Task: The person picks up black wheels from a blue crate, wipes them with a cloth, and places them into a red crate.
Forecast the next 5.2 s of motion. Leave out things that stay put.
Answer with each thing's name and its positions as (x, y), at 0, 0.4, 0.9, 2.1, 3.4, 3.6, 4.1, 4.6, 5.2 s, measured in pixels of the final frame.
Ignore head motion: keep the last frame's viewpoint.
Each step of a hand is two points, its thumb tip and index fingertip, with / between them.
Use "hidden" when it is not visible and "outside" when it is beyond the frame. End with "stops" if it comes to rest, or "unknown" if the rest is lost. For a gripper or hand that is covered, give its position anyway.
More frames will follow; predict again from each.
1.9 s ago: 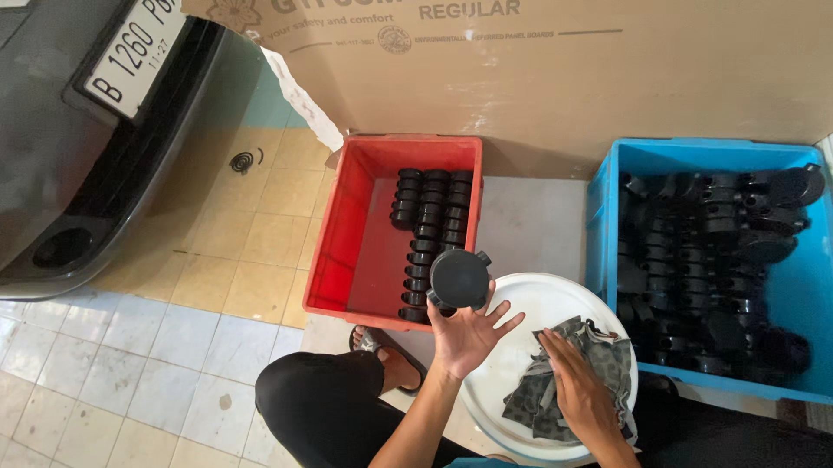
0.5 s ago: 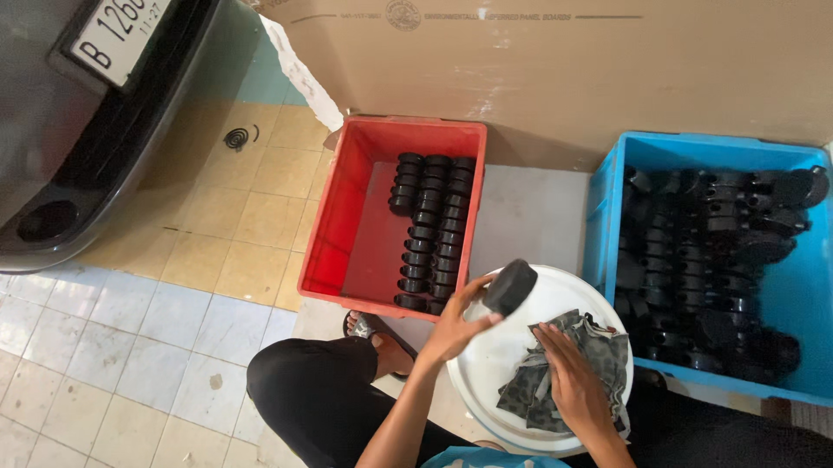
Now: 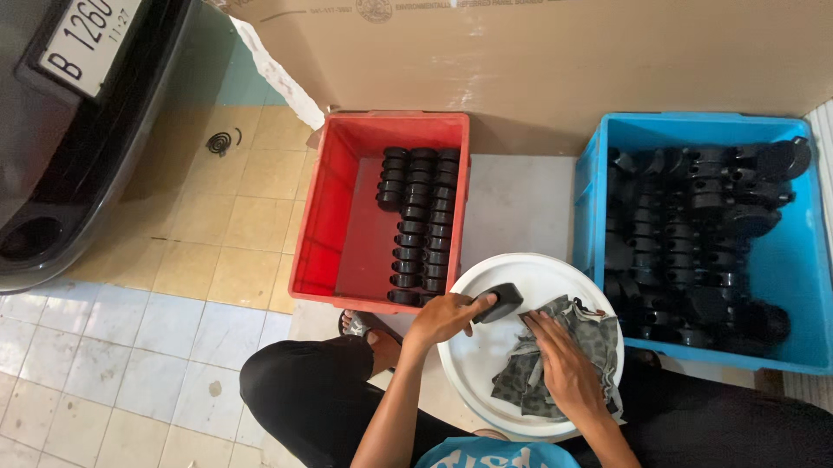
black round plastic wheel: (497, 303) (502, 311) (513, 304) (519, 293) (525, 298) stops
grey patterned cloth: (557, 360) (559, 359) (558, 355) (553, 343) (554, 354) stops
left hand: (494, 298)/(476, 324) (488, 290)/(478, 292) (498, 325)/(492, 286) (500, 325)/(508, 277) (515, 322)/(514, 274) stops
right hand: (541, 346)/(526, 317) (541, 345)/(527, 317) (552, 342)/(549, 311) (531, 331)/(503, 303) (536, 347)/(517, 318) (561, 339)/(532, 312) (552, 334)/(537, 305) (549, 335)/(532, 306) (552, 330)/(542, 301)

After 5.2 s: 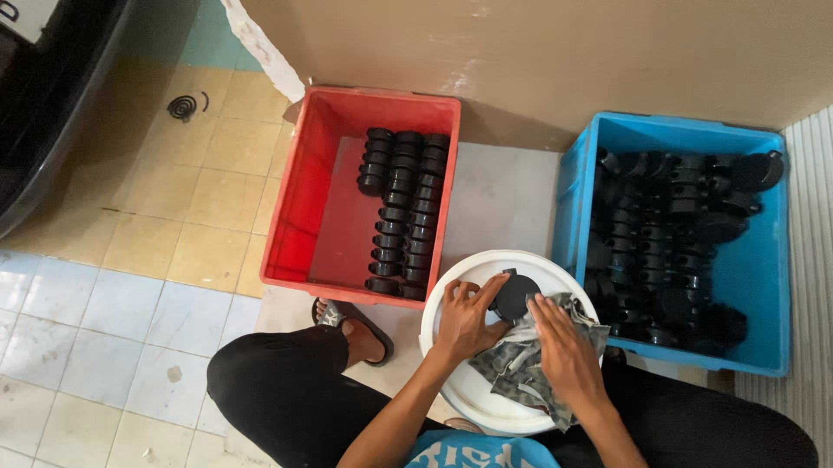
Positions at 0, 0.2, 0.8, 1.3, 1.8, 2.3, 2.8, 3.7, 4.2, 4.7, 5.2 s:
black round plastic wheel: (515, 296) (509, 296) (512, 297) (517, 296) (519, 293) (520, 294) (524, 294) (528, 293) (529, 295) (519, 288) (521, 274)
left hand: (504, 323)/(507, 274) (506, 325)/(506, 275) (508, 324)/(505, 276) (500, 320)/(505, 276) (499, 320)/(504, 275) (498, 318)/(504, 275) (499, 310)/(506, 276) (503, 310)/(500, 293) (505, 314)/(501, 298) (497, 304)/(492, 284) (488, 288)/(482, 261)
right hand: (538, 331)/(530, 301) (531, 315)/(524, 284) (540, 320)/(531, 288) (545, 362)/(507, 326) (534, 341)/(514, 312) (543, 343)/(520, 314) (527, 347)/(503, 319) (524, 338)/(509, 313) (531, 345)/(505, 321) (549, 345)/(535, 321) (539, 301)/(545, 247)

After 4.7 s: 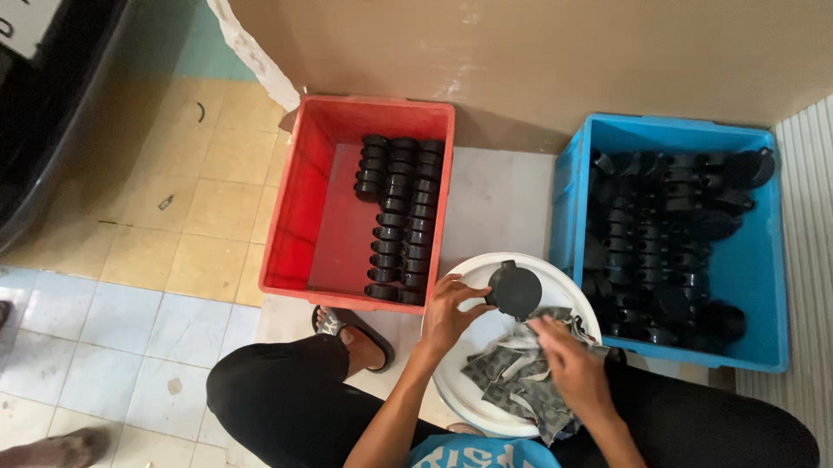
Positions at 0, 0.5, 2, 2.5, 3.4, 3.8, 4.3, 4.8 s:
black round plastic wheel: (515, 291) (516, 277) (476, 259) (401, 235) (334, 218) (349, 219) (357, 211) (366, 208)
left hand: (494, 308)/(488, 288) (484, 291)/(478, 265) (442, 259)/(449, 275) (376, 246)/(381, 238) (309, 222)/(311, 215) (322, 216)/(331, 226) (357, 211)/(346, 213) (362, 202)/(350, 211)
right hand: (546, 347)/(532, 323) (535, 303)/(539, 249) (522, 279)/(508, 253) (417, 266)/(417, 227) (351, 243)/(350, 209) (352, 239)/(352, 213) (370, 236)/(368, 213) (393, 213)/(384, 191)

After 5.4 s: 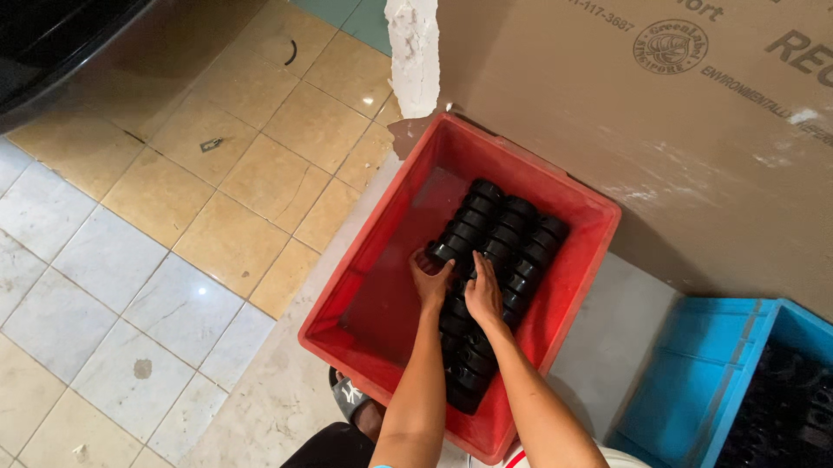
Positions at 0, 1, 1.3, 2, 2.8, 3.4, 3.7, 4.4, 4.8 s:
left hand: (456, 259)/(421, 247) (461, 267)/(430, 245) (461, 270)/(429, 249) (412, 260)/(399, 266) (717, 405)/(754, 388) (715, 455)/(749, 431) (755, 444)/(795, 421) (759, 411)/(766, 382) outside
right hand: (475, 281)/(475, 251) (460, 295)/(453, 267) (462, 294)/(458, 262) (469, 293)/(475, 255) outside outside outside outside outside

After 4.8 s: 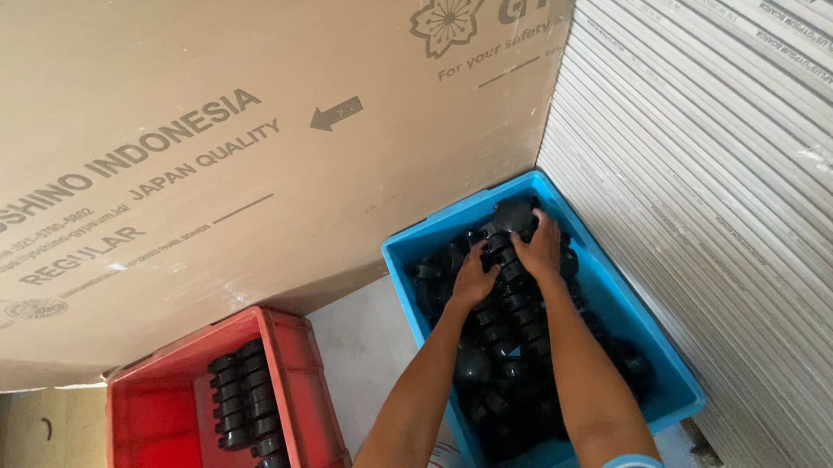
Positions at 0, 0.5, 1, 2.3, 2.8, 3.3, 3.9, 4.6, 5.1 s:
black round plastic wheel: (515, 218) (503, 223) (486, 267) (501, 401) (493, 397) (482, 416) (474, 410) (461, 414) outside
left hand: (498, 264)/(484, 240) (492, 269)/(480, 243) (501, 288)/(470, 250) (492, 425)/(489, 363) (487, 429)/(483, 354) outside/(484, 376) (491, 461)/(471, 368) (462, 451)/(441, 378) outside
right hand: (515, 232)/(533, 212) (492, 240)/(518, 204) (480, 279)/(507, 244) (509, 449)/(517, 367) (501, 450)/(516, 373) outside/(522, 370) (480, 457)/(501, 378) (465, 454)/(486, 386) outside

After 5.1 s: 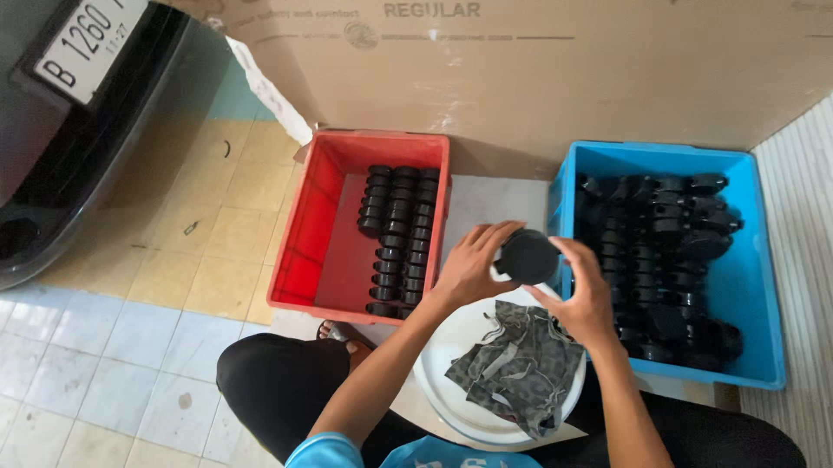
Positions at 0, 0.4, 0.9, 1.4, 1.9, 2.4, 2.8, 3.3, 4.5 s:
black round plastic wheel: (527, 257) (487, 267) (493, 264) (502, 264) (503, 264) (507, 259) (538, 259) (521, 267) (532, 268)
left hand: (517, 284)/(522, 223) (486, 294)/(476, 238) (483, 296)/(481, 236) (480, 291)/(485, 236) (485, 295)/(484, 235) (493, 295)/(486, 227) (510, 296)/(506, 242) (510, 300)/(505, 235) (511, 293)/(503, 255)
right hand: (527, 286)/(552, 238) (490, 296)/(511, 242) (501, 287)/(517, 237) (510, 289)/(524, 237) (510, 292)/(526, 237) (513, 293)/(543, 231) (523, 289)/(555, 232) (511, 293)/(539, 231) (534, 297)/(568, 227)

